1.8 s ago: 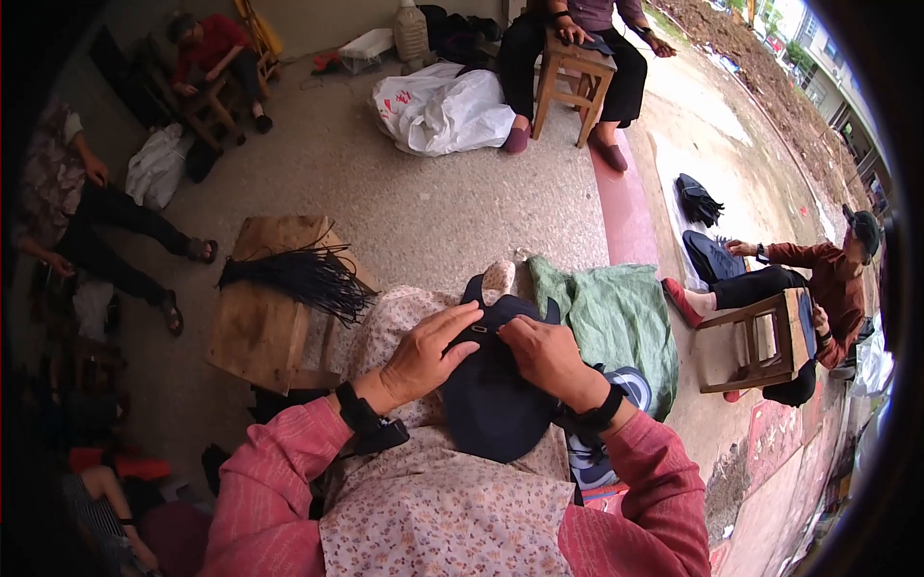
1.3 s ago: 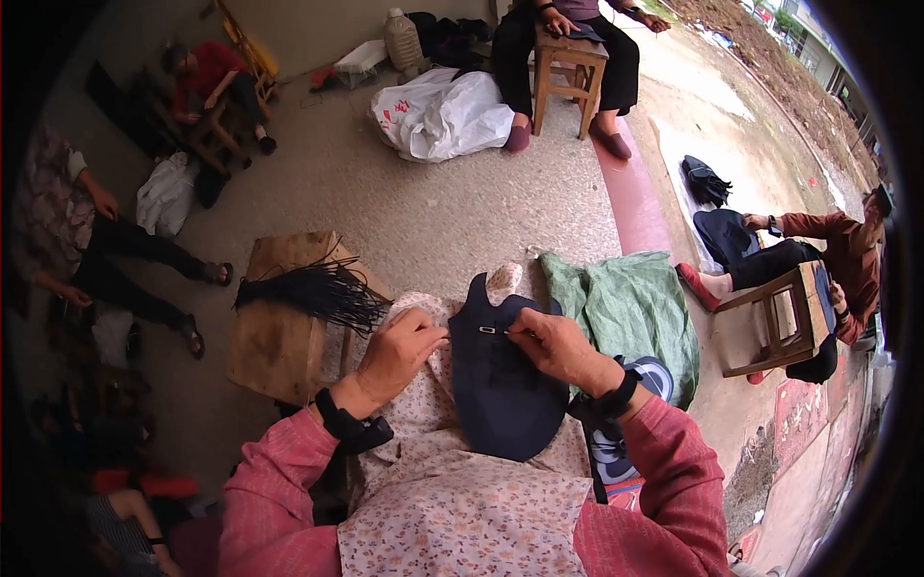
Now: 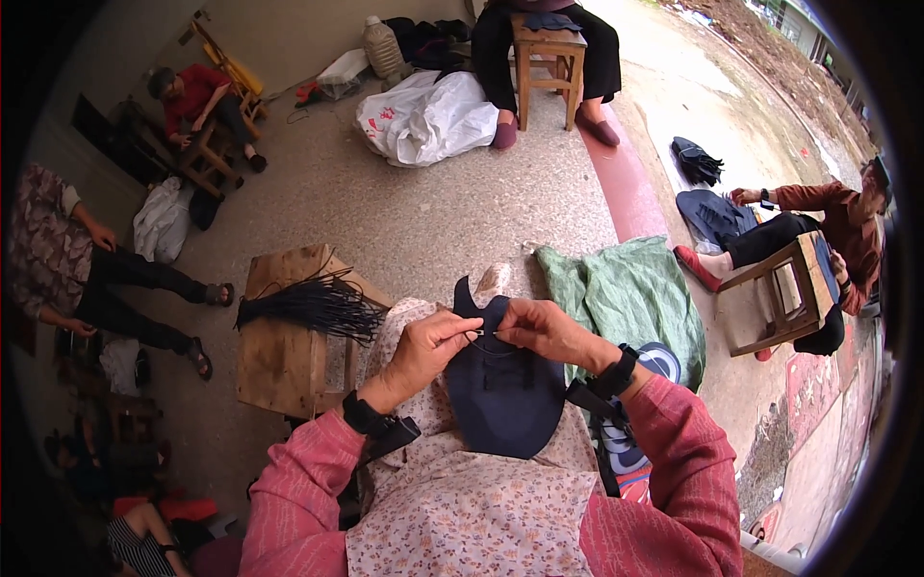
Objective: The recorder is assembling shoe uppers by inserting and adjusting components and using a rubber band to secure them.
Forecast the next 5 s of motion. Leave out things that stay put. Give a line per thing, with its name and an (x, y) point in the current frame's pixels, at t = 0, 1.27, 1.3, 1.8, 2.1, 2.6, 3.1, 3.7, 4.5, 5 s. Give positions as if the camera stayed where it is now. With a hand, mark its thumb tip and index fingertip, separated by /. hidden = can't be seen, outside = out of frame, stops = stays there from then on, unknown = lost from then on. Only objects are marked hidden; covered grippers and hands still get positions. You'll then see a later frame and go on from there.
navy laced shoe upper: (502, 381) (501, 376) (498, 376) (493, 361) (490, 365) (491, 375) (493, 369) (503, 359) (495, 338) (497, 337)
metal lacing needle: (482, 333) (550, 322) (581, 309) (580, 331) hidden hidden hidden hidden (505, 356) (508, 355)
left hand: (472, 339)/(480, 324) (464, 306)/(468, 302) (461, 306)/(465, 303) (451, 292)/(441, 275) (497, 304)/(505, 261) (492, 334)/(493, 322) (511, 317)/(516, 261) (466, 331)/(474, 329) (476, 357)/(484, 353) (488, 361)/(494, 359)
right hand: (502, 335)/(510, 337) (567, 322)/(570, 322) (589, 314)/(592, 315) (578, 334)/(585, 347) (542, 333)/(540, 333) (540, 355)/(540, 356) (556, 342)/(569, 343) (564, 307)/(559, 289) (522, 372)/(521, 367) (528, 364)/(526, 362)

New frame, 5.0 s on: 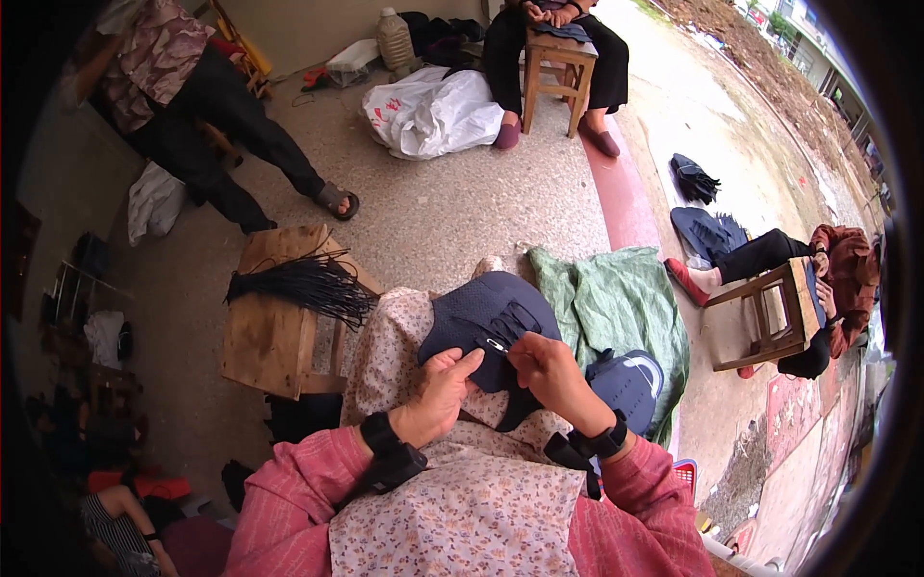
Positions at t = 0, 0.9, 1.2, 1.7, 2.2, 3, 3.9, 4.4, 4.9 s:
metal lacing needle: (500, 346) (482, 331) (476, 331) (476, 331) (478, 330) hidden hidden hidden (485, 327)
left hand: (479, 351)/(485, 349) (461, 384)/(453, 401) (450, 326)/(454, 312) (466, 323)/(471, 316) (474, 317)/(478, 319) (469, 323)/(475, 320) (472, 324)/(476, 322) (477, 318)/(479, 317) (477, 317)/(480, 317)
right hand: (519, 356)/(516, 354) (500, 347)/(504, 341) (495, 349)/(497, 340) (491, 343)/(496, 336) (494, 336)/(498, 340) (489, 334)/(491, 338) (489, 332)/(492, 338) (492, 330)/(494, 336) (497, 328)/(499, 336)

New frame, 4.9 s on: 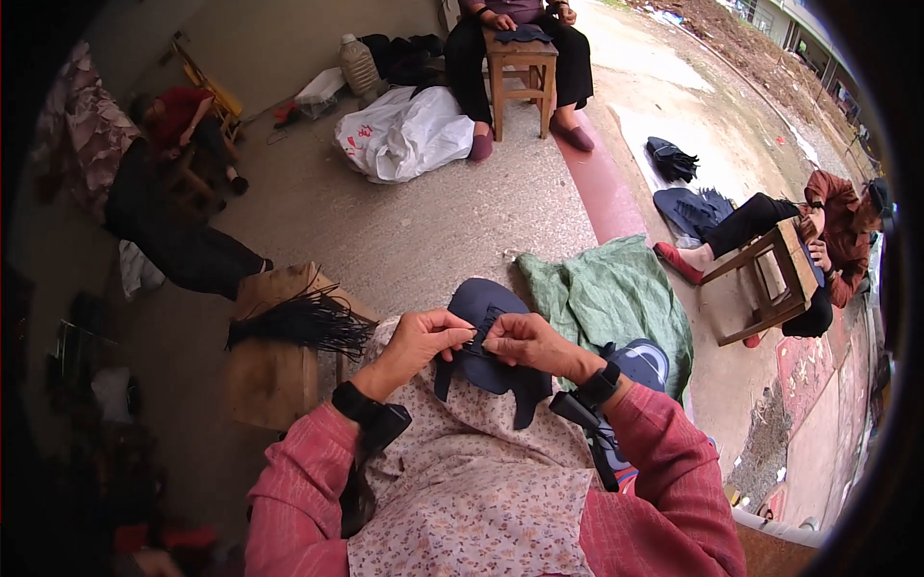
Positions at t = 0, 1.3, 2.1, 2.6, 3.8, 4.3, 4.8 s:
navy laced shoe upper: (487, 333) (480, 333) (483, 332) (486, 333) (487, 330) (496, 364) (487, 343)
metal lacing needle: (476, 343) (467, 344) (473, 344) (477, 343) (551, 381) (515, 290) (532, 352)
left hand: (468, 334)/(471, 334) (454, 324)/(456, 324) (465, 340)/(467, 338) (468, 347)/(468, 339) (461, 304)/(449, 309) (480, 298)/(475, 280) (443, 330)/(442, 302)
right hand: (488, 343)/(491, 350) (482, 345)/(487, 351) (484, 350)/(491, 354) (491, 349)/(493, 358) (564, 390)/(568, 389) (512, 314)/(516, 310) (526, 364)/(539, 381)

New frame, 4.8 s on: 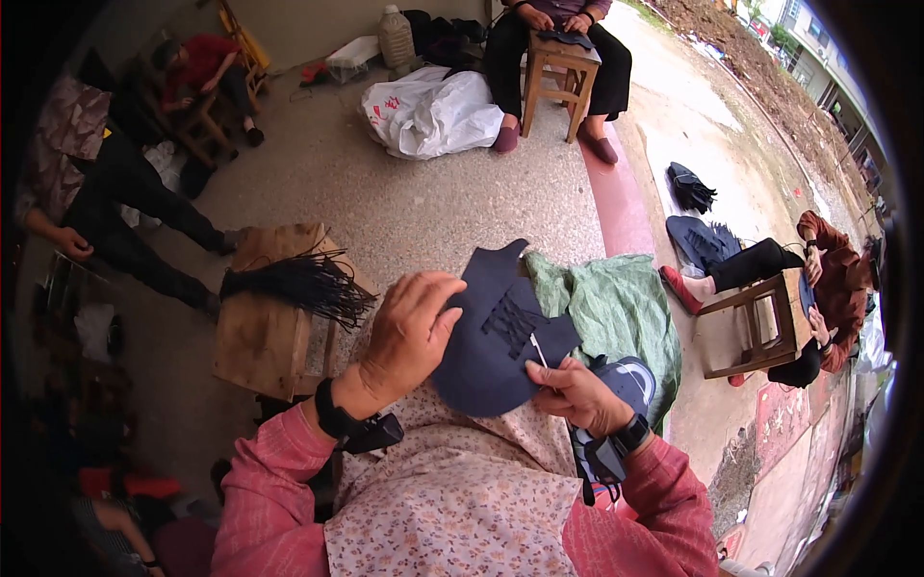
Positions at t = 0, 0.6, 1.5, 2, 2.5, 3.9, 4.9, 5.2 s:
navy laced shoe upper: (495, 335) (485, 369) (485, 371) (490, 364) (483, 371) stops
metal lacing needle: (539, 351) (527, 323) (539, 311) hidden hidden (515, 319) (508, 338) (505, 355)
left hand: (455, 313)/(460, 284) (479, 330)/(496, 295) (484, 349)/(479, 295) (452, 279)/(451, 295) (448, 307)/(439, 302) (461, 345)/(459, 337) (458, 353)/(461, 337) (462, 358)/(462, 345)
right hand: (531, 362)/(541, 381) (520, 339)/(524, 329) (528, 324)/(530, 329) (533, 297)/(530, 311) (524, 309)/(527, 324) (511, 340)/(516, 332) (512, 358)/(516, 350) (513, 367)/(513, 356)

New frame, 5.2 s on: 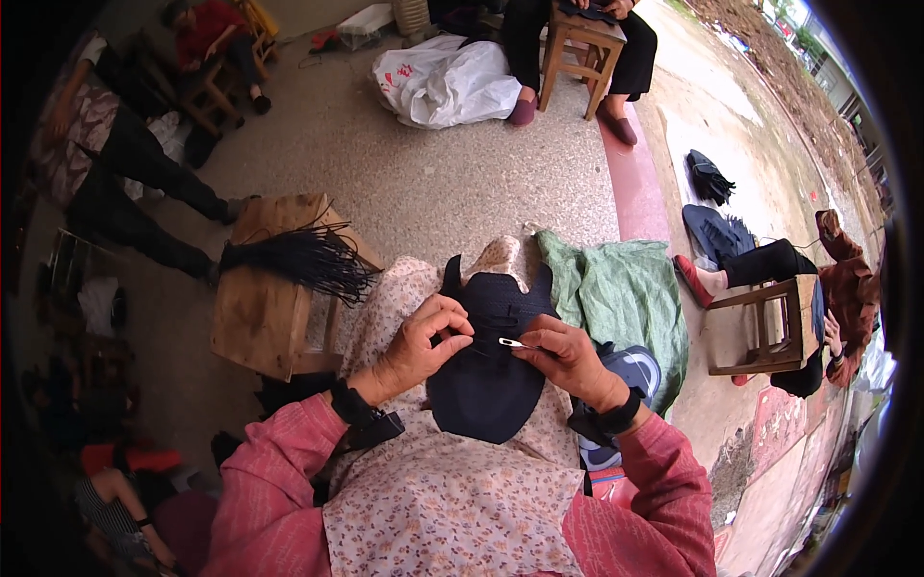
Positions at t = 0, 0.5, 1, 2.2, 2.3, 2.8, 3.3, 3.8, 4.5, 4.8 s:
metal lacing needle: (513, 343) (498, 354) (500, 362) (529, 315) (530, 321) (524, 333) (519, 331) (509, 325) stops
left hand: (468, 342)/(468, 329) (485, 371)/(475, 330) (490, 367)/(478, 329) (493, 335)/(498, 322) (497, 336)/(501, 322) (495, 338)/(492, 328) (480, 351)/(505, 336) (471, 348)/(500, 331) (478, 341)/(502, 332) (481, 342)/(505, 331)
right hand: (520, 356)/(521, 345) (519, 364)/(512, 348) (521, 372)/(518, 359) (528, 336)/(531, 326) (538, 337)/(537, 331) (539, 346)/(535, 338) (542, 343)/(535, 332) (530, 336)/(528, 334) (528, 330)/(527, 328) (524, 329)/(526, 328)

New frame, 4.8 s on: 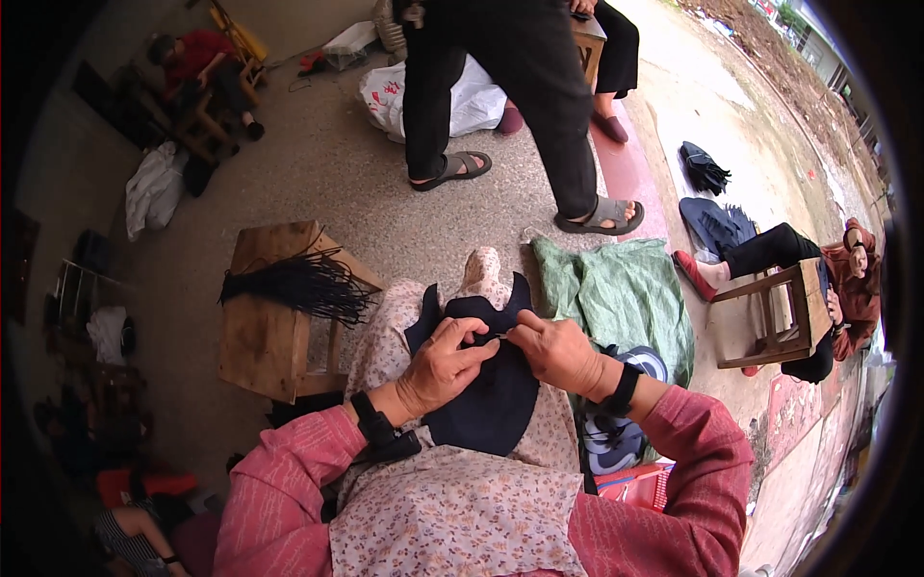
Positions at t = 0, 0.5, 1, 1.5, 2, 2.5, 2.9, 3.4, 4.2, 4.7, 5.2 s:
metal lacing needle: (500, 336) (519, 344) (511, 341) (521, 342) (510, 339) (506, 338) (506, 339) (492, 329) (493, 332) (517, 344) (598, 349)
left hand: (476, 357)/(497, 346) (475, 369)/(502, 349) (481, 367)/(500, 347) (501, 358)/(507, 346) (499, 348)/(504, 330) (500, 342)/(499, 336) (498, 337)/(497, 332) (472, 329)/(477, 326) (465, 328)/(469, 309) (480, 286)/(461, 294) (468, 286)/(455, 293)
right hand: (517, 342)/(519, 341) (539, 358)/(544, 350) (531, 357)/(524, 349) (527, 351)/(530, 343) (520, 348)/(523, 338) (517, 346)/(521, 338) (513, 348)/(519, 339) (513, 340)/(517, 335) (514, 341)/(517, 337) (525, 355)/(524, 347) (610, 354)/(605, 351)

